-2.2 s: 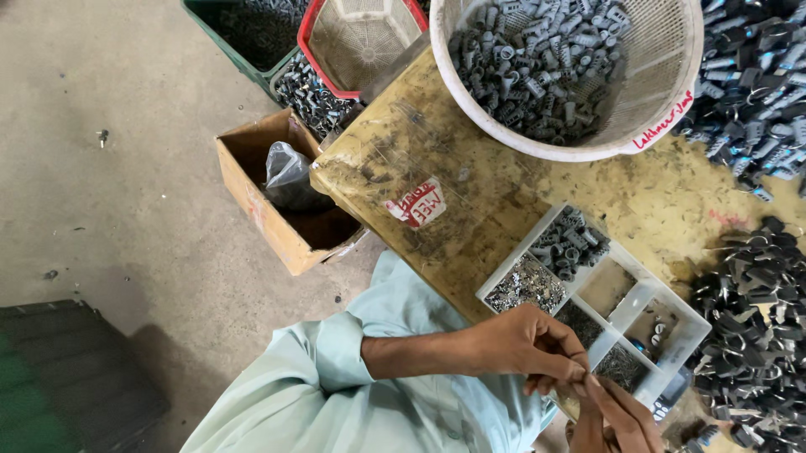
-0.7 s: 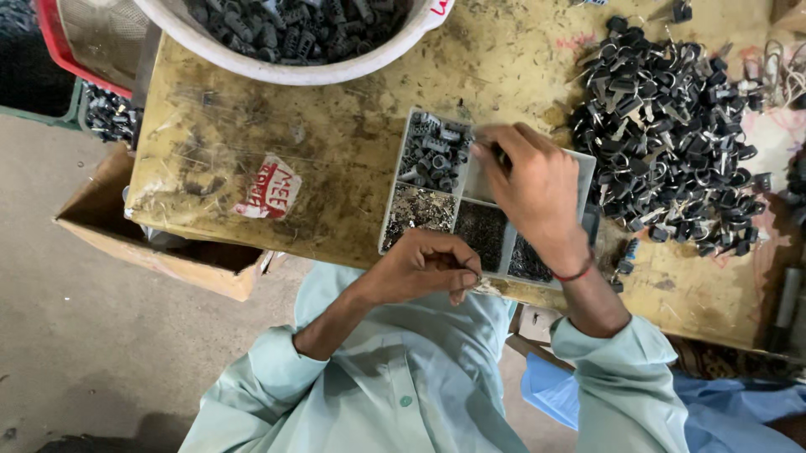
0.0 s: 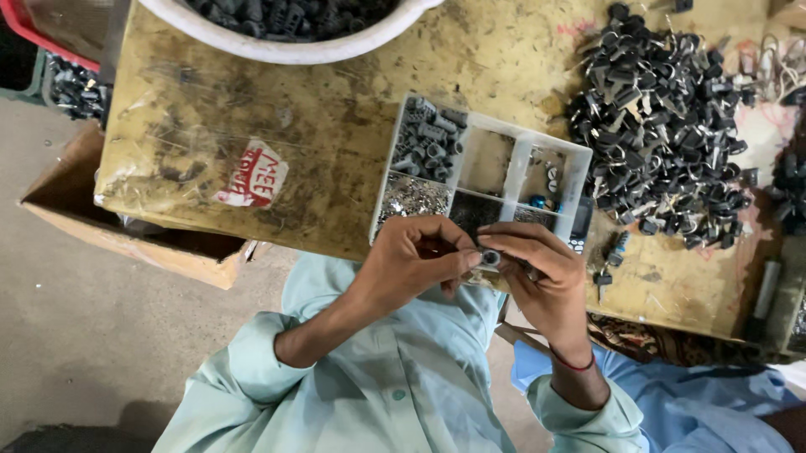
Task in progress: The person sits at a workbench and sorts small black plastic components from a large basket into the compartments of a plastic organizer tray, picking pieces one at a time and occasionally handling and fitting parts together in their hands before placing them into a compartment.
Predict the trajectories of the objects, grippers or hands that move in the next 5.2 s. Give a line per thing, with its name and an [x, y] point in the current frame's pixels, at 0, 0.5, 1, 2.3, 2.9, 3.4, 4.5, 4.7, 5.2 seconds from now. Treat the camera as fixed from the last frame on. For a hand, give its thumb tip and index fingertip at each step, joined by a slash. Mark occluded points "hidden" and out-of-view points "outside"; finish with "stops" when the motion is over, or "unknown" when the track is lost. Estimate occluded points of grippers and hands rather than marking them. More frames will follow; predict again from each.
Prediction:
grey lock barrel with blue cap and black keys: [613, 255] [613, 255] [613, 255] [613, 255] [606, 256] [602, 256] [510, 256] [494, 264] [478, 262]
grey slotted lock barrel: [490, 258] [473, 271] [469, 275] [477, 268] [478, 282] [470, 269] [463, 268] [464, 272] [467, 282]
small blue cap: hidden hidden hidden [483, 269] [490, 284] [482, 273] [473, 268] [474, 272] [477, 282]
left hand: [471, 256]/[469, 258] [463, 270]/[452, 272] [463, 277]/[452, 278] [451, 296]/[468, 282] [478, 292]/[491, 273] [474, 286]/[486, 260] [459, 275]/[469, 256] [461, 285]/[478, 269] [469, 288]/[472, 275]
right hand: [498, 258]/[488, 239] [492, 274]/[478, 255] [494, 282]/[481, 264] [488, 271]/[492, 263] [577, 259]/[575, 244] [582, 275]/[607, 262] [497, 273]/[523, 265] [492, 283]/[517, 274] [484, 282]/[511, 273]

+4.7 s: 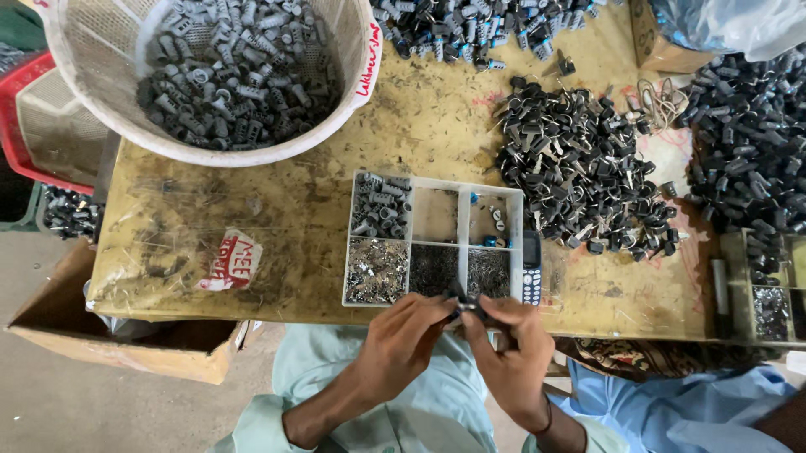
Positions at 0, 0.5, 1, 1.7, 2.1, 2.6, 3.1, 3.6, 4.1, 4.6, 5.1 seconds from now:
grey lock barrel with blue cap and black keys: [462, 298] [445, 299] [590, 281] hidden hidden hidden hidden hidden hidden hidden hidden
grey slotted lock barrel: [441, 313] [446, 322] [519, 276] hidden hidden hidden hidden hidden hidden hidden hidden
small blue cap: [450, 311] [456, 320] [534, 268] hidden hidden hidden hidden hidden hidden hidden hidden
left hand: [440, 326]/[450, 307] [450, 328]/[448, 314] [406, 301]/[419, 308] [389, 302]/[393, 290] [379, 294]/[377, 279] [369, 293]/[373, 279] [395, 287]/[394, 279] [405, 282]/[411, 273] [420, 280]/[420, 274] [413, 271]/[415, 265] [418, 275]/[421, 268]
right hand: [472, 320]/[492, 306] [464, 320]/[485, 306] [614, 308]/[562, 245] [489, 271]/[492, 223] [444, 294]/[434, 268] [439, 289]/[429, 263] [434, 290]/[426, 269] [441, 276]/[441, 265] [456, 271]/[453, 266] [444, 294]/[430, 267] [446, 294]/[435, 261]

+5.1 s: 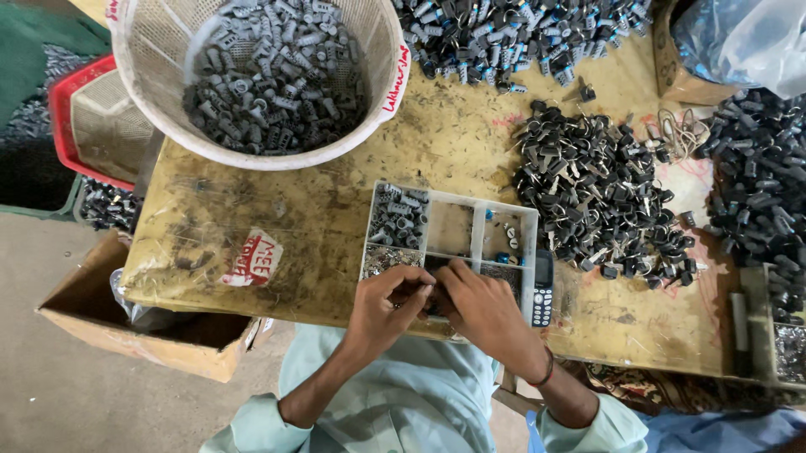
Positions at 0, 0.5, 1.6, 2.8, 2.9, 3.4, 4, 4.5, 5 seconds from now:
left hand: [427, 289]/[430, 282] [439, 296]/[444, 284] [435, 293]/[439, 286] [438, 299]/[444, 294] [436, 298]/[443, 291] [439, 298]/[441, 293] [431, 298]/[435, 298] [430, 296]/[434, 303] [436, 300]/[439, 312]
right hand: [453, 309]/[444, 276] [456, 300]/[454, 302] [452, 296]/[452, 293] [451, 298]/[453, 295] [459, 296]/[461, 288] [456, 300]/[459, 288] [451, 298]/[452, 289] [450, 296]/[450, 288] [450, 307]/[455, 297]

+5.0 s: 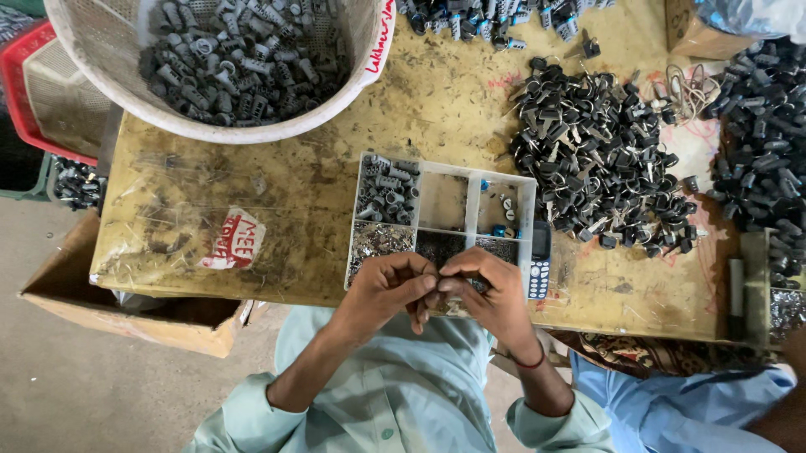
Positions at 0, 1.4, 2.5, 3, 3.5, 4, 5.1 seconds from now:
left hand: [429, 275]/[432, 288] [441, 281]/[442, 281] [444, 292]/[450, 292] [441, 292]/[445, 288] [436, 284]/[441, 284] [422, 277]/[425, 277] [429, 291]/[423, 296]
right hand: [443, 282]/[448, 271] [486, 282]/[488, 273] [461, 300]/[464, 292] [460, 298]/[466, 289] [460, 287]/[455, 286] [446, 246]/[446, 226] [457, 298]/[435, 279]

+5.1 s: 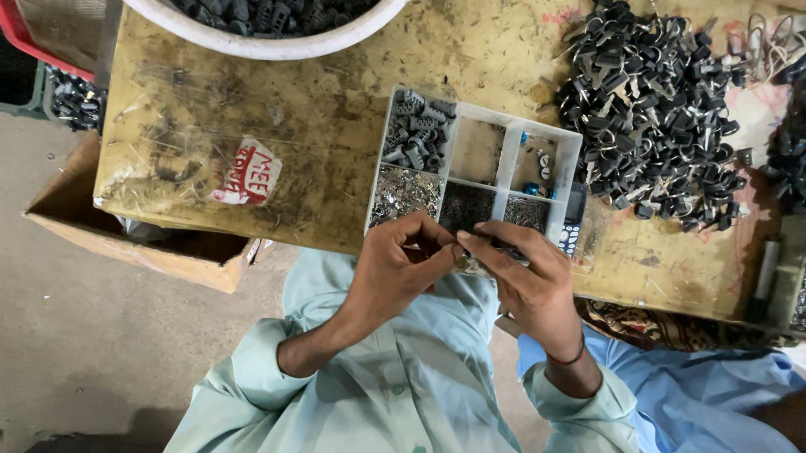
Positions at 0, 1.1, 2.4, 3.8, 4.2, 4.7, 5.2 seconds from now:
grey slotted lock barrel: [461, 249] [466, 242] [457, 234] [612, 213] [618, 211] stops
small blue cap: [525, 137] [538, 196] [465, 238] hidden [620, 223] stops
pair of black-headed keys: hidden hidden [631, 208] [616, 240] stops
left hand: [456, 249]/[448, 253] [448, 260]/[463, 250] [461, 249]/[465, 225] [422, 229]/[421, 218] [402, 224]/[396, 217] [401, 220]/[403, 211] [440, 235]/[448, 223]
right hand: [484, 259]/[466, 237] [540, 207]/[549, 196] [613, 210]/[632, 201] [602, 235]/[619, 212] [464, 237]/[462, 217] [454, 229]/[460, 219] [463, 242]/[460, 241]

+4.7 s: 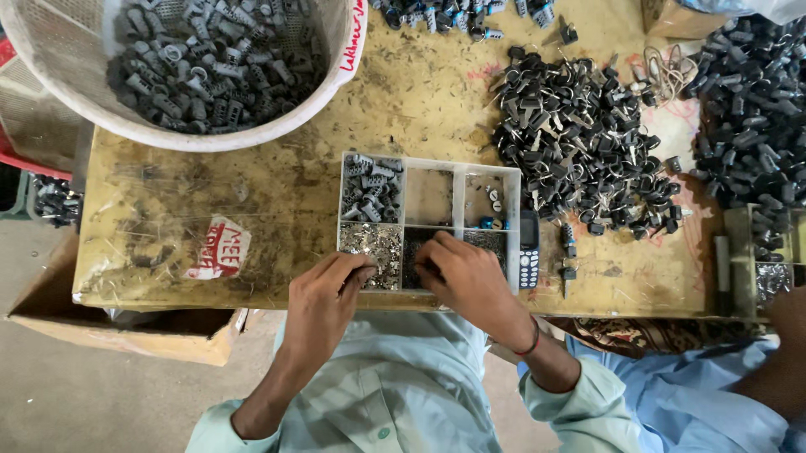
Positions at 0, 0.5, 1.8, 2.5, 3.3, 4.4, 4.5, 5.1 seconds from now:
left hand: [367, 272]/[368, 263] [405, 281]/[410, 268] [419, 282]/[424, 278] [428, 285]/[429, 278] [428, 288]/[434, 284] [428, 295]/[433, 293] [428, 292]/[430, 292] [419, 300]/[422, 299]
right hand: [421, 272]/[425, 262] [428, 284]/[426, 283] [485, 277]/[484, 262] [502, 260]/[498, 257] [451, 289]/[453, 286] [453, 289]/[447, 290] [449, 289]/[442, 289] [436, 301]/[429, 290]

